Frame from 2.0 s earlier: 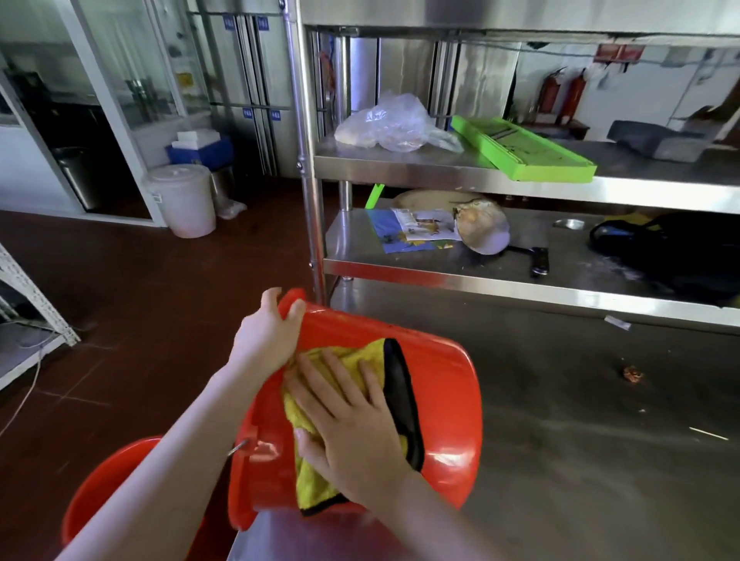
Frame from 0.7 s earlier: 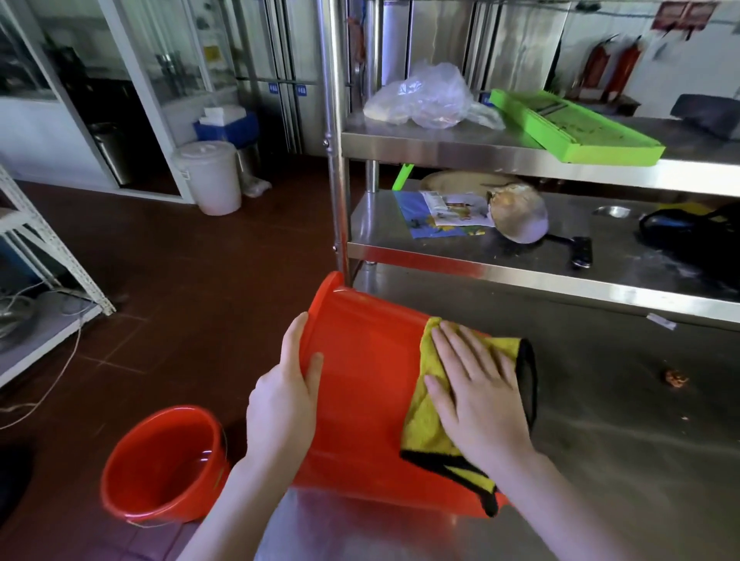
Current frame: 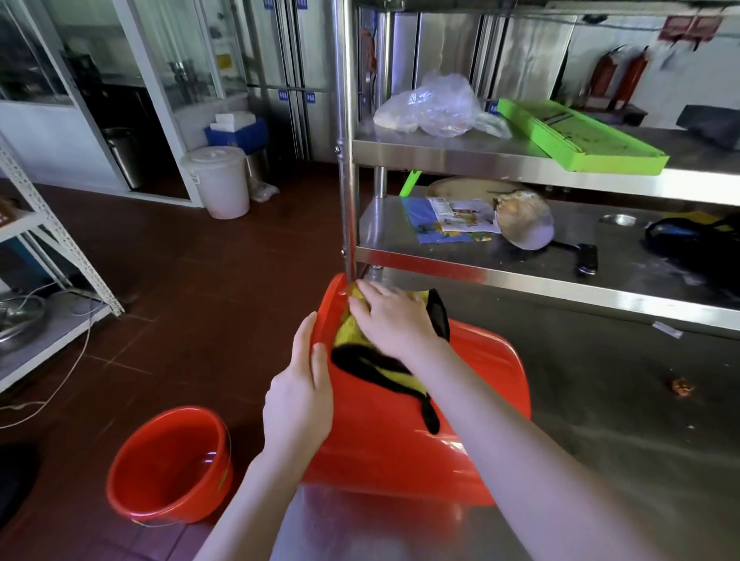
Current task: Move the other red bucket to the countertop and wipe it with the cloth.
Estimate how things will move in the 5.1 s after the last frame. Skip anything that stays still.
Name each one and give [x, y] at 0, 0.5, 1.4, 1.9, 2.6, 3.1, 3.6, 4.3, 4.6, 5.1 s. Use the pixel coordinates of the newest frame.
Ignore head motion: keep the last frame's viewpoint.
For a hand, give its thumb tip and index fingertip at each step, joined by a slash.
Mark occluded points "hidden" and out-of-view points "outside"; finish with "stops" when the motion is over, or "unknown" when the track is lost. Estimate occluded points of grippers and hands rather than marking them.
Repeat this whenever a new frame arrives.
red plastic bucket: [407, 405] [406, 401] [422, 385] [428, 384] [428, 405] [420, 411] [423, 400] [423, 410] [421, 407] [440, 398]
yellow cloth with black trim: [391, 347] [387, 366] [474, 384] [399, 374] [389, 386] [469, 404] [390, 389] [391, 390] [383, 385] [427, 406]
left hand: [318, 342]/[317, 310] [317, 345]/[315, 311] [352, 340]/[343, 304] [342, 343]/[343, 313] [332, 367]/[321, 332] [355, 331]/[347, 298] [342, 367]/[336, 324] [333, 398]/[326, 350] [311, 350]/[289, 336] [362, 318]/[354, 299]
right hand: [351, 297]/[358, 278] [344, 322]/[357, 293] [462, 340]/[474, 313] [363, 351]/[364, 309] [353, 357]/[361, 318] [456, 350]/[469, 325] [348, 380]/[349, 334] [332, 369]/[341, 328] [335, 364]/[347, 323] [404, 392]/[413, 341]

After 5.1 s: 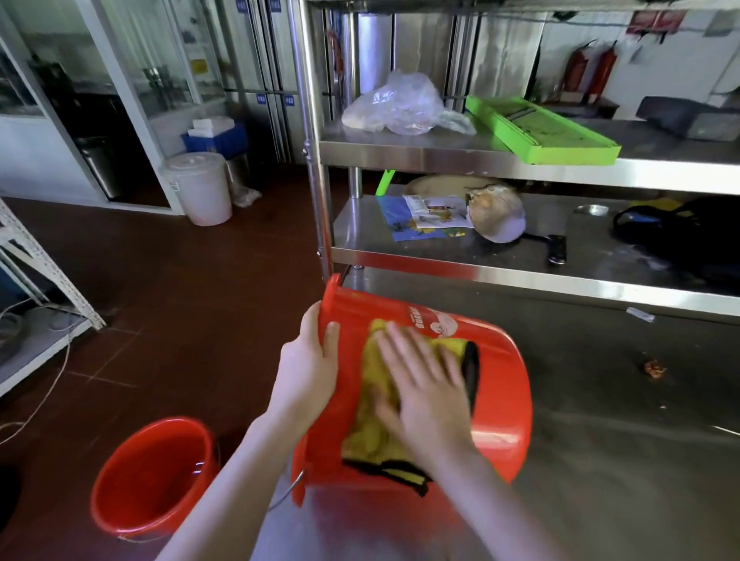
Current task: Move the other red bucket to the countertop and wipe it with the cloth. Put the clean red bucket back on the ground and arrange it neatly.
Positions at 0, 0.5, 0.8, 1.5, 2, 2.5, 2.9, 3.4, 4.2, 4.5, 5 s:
red plastic bucket: [410, 393] [401, 390] [407, 403] [395, 403] [396, 419] [348, 400] [311, 372] [272, 375] [159, 404] [136, 475] [100, 555]
yellow cloth with black trim: [405, 403] [372, 380] [378, 413] [366, 398] [438, 372] [433, 412] [441, 433] stops
left hand: [330, 318]/[323, 299] [307, 351]/[309, 329] [334, 288]/[327, 275] [312, 333]/[313, 305] [299, 393]/[299, 355] [255, 324]/[256, 301] [265, 330]/[246, 264] [264, 427]/[285, 377] outside outside outside
right hand: [375, 389]/[383, 338] [327, 348]/[334, 306] [332, 412]/[330, 358] [318, 379]/[320, 331] [417, 334]/[399, 307] [401, 408]/[408, 359] [437, 370]/[427, 347] [308, 311]/[342, 301] [225, 391]/[244, 345] [211, 449]/[220, 401] [160, 511]/[183, 467]

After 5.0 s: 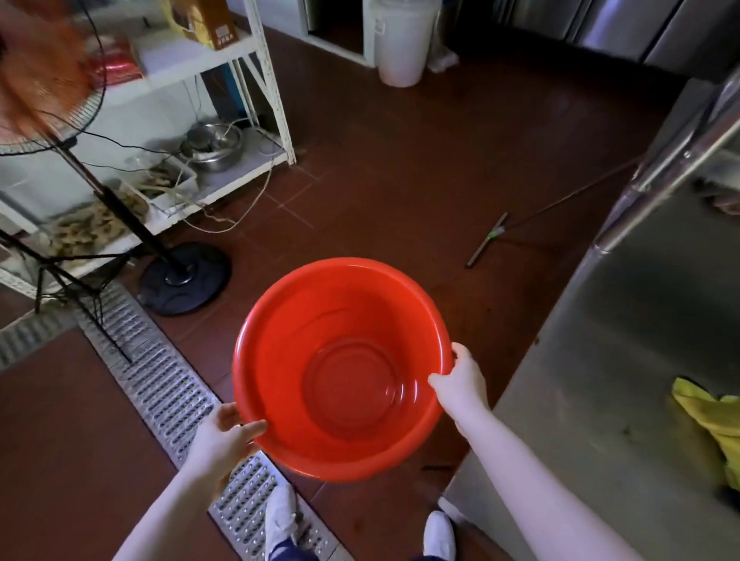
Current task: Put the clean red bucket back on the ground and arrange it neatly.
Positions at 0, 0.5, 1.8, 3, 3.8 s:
red plastic bucket: [343, 368] [323, 426] [369, 405] [396, 419] [396, 419]
red plastic bucket: [398, 337] [398, 337] [398, 337] [358, 266] [385, 250]
left hand: [265, 431]/[253, 411] [249, 446]/[244, 432] [317, 412]/[318, 402] [326, 343]/[315, 336] [352, 304]/[349, 300]
right hand: [432, 373]/[449, 342] [368, 446]/[381, 423] [392, 440]/[393, 438] [375, 344]/[376, 332] [401, 322]/[405, 315]

